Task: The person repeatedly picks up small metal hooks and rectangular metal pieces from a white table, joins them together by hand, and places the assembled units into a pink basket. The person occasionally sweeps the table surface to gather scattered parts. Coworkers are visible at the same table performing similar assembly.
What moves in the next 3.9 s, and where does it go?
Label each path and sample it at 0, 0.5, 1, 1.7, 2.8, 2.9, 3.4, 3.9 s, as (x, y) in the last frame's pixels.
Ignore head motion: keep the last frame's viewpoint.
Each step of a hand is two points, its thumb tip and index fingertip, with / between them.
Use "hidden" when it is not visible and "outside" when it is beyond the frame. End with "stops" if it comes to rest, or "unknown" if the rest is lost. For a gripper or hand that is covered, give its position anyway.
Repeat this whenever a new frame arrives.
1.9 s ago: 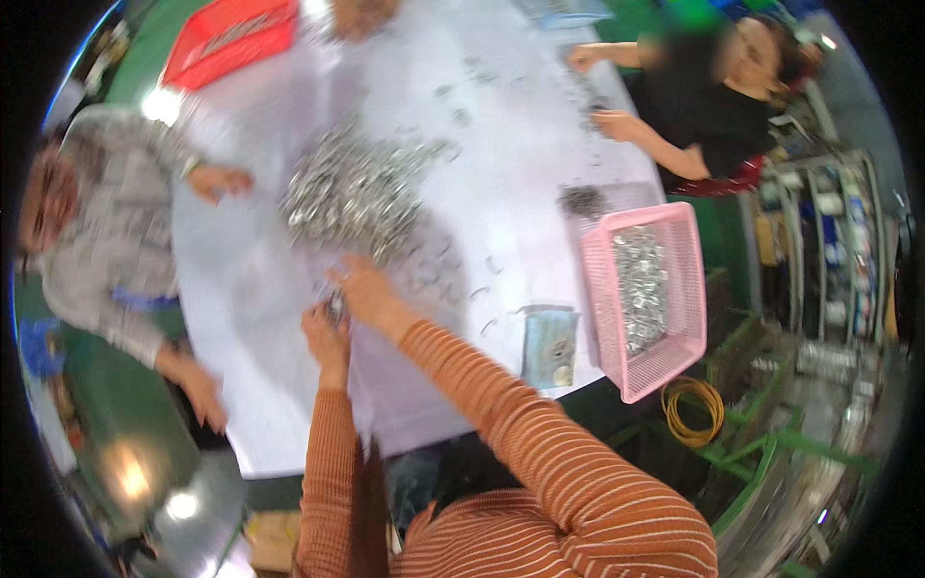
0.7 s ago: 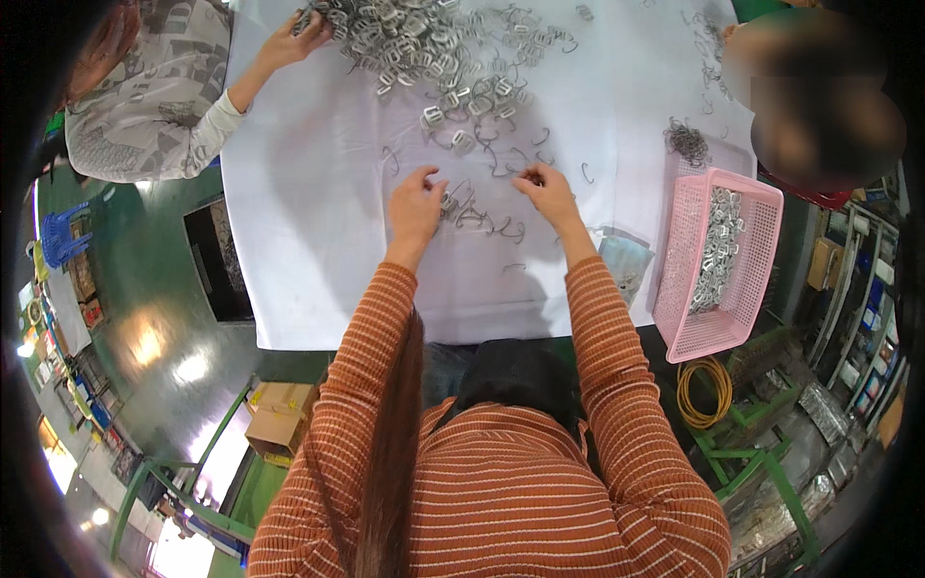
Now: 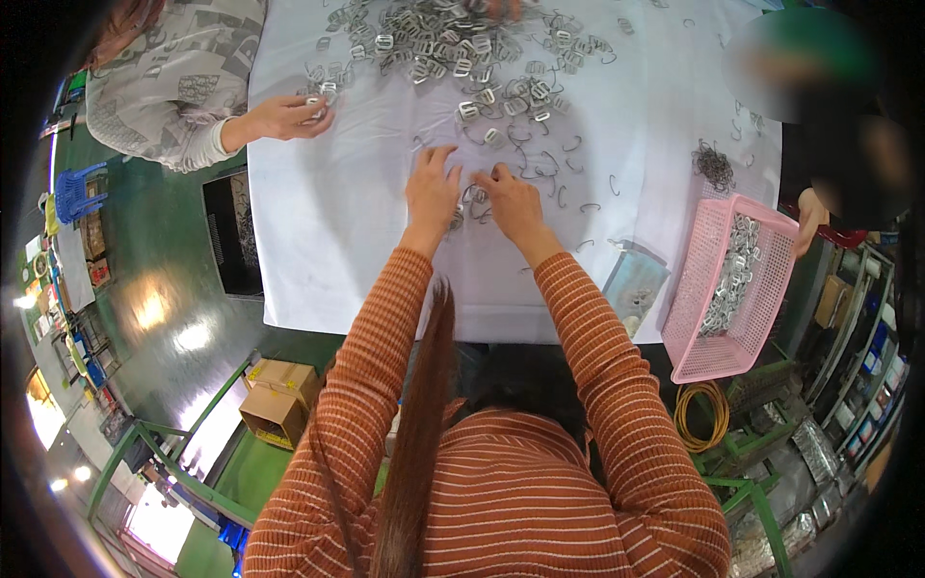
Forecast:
bunch of silver metal buckles: hidden hidden hidden hidden hidden hidden (525, 209) (610, 253)
left hand: (464, 169)/(456, 149) (454, 158)/(449, 157) (498, 197)/(485, 196) (400, 238)/(407, 246) (391, 230)/(393, 239) (408, 224)/(412, 233) (443, 223)/(439, 218) (487, 162)/(469, 152)
right hand: (491, 193)/(485, 181) (479, 140)/(495, 131) (566, 162)/(560, 159) (473, 212)/(474, 203) (466, 213)/(475, 207) (456, 213)/(468, 204) (532, 202)/(536, 204) (606, 234)/(600, 232)

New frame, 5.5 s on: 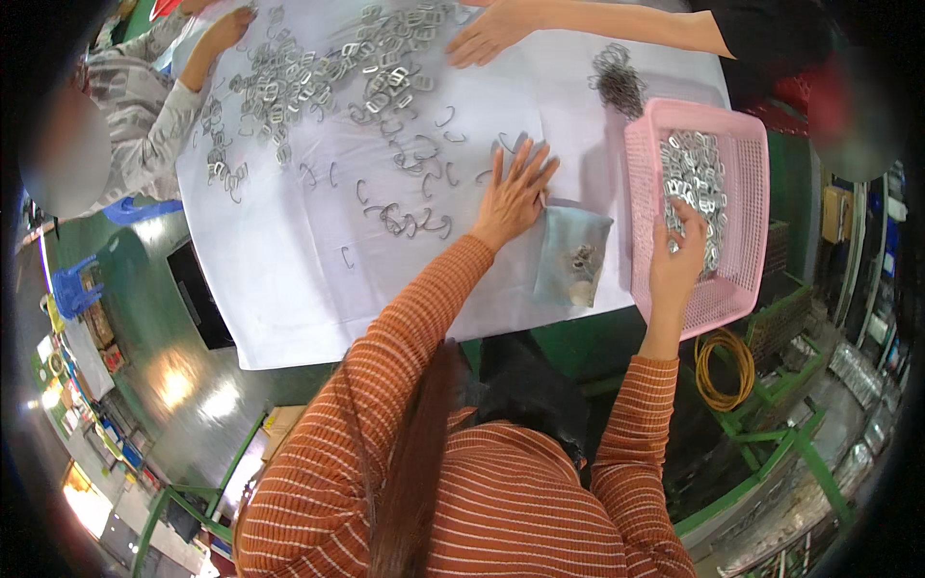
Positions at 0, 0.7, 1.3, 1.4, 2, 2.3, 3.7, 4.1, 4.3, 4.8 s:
rectangular metal buckle: hidden hidden (321, 95) (321, 95) (358, 109) hidden hidden hidden hidden hidden
left hand: (536, 191)/(548, 158) (312, 193)/(294, 169) (425, 128)/(430, 110) (422, 142)/(423, 128) (408, 125)/(397, 117) (337, 139)/(327, 142) (378, 116)/(362, 121) (372, 119)/(365, 129) (356, 127)/(347, 141) (360, 143)/(356, 160)
right hand: (661, 219)/(673, 201) (386, 105)/(385, 74) (480, 148)/(482, 132) (492, 153)/(493, 138) (458, 94)/(461, 89) (372, 93)/(389, 86) (419, 160)/(442, 153) (426, 168)/(437, 160) (422, 175)/(432, 166) (436, 202)/(447, 192)

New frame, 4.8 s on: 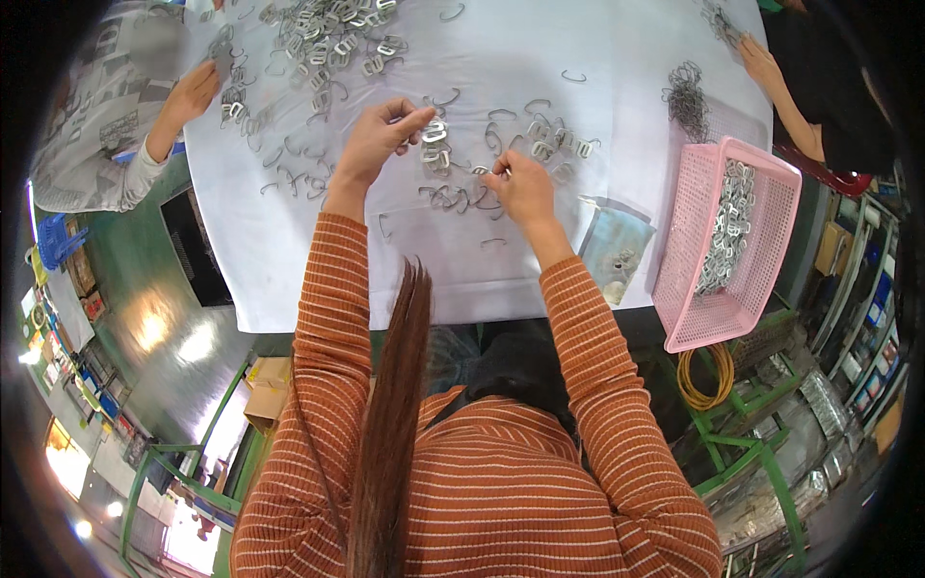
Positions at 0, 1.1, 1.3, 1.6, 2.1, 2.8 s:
rectangular metal buckle: (585, 147) (606, 172) (602, 169) (606, 176) (601, 181) hidden
left hand: (425, 108)/(416, 126) (518, 96)/(519, 104) (545, 146)/(539, 134) (537, 155)/(524, 146) (516, 109)/(508, 115) (511, 113)/(503, 116)
right hand: (488, 181)/(500, 172) (612, 166)/(605, 178) (610, 165)/(606, 173) (618, 174)/(613, 180) (613, 184)/(613, 192) (569, 171)/(576, 173)

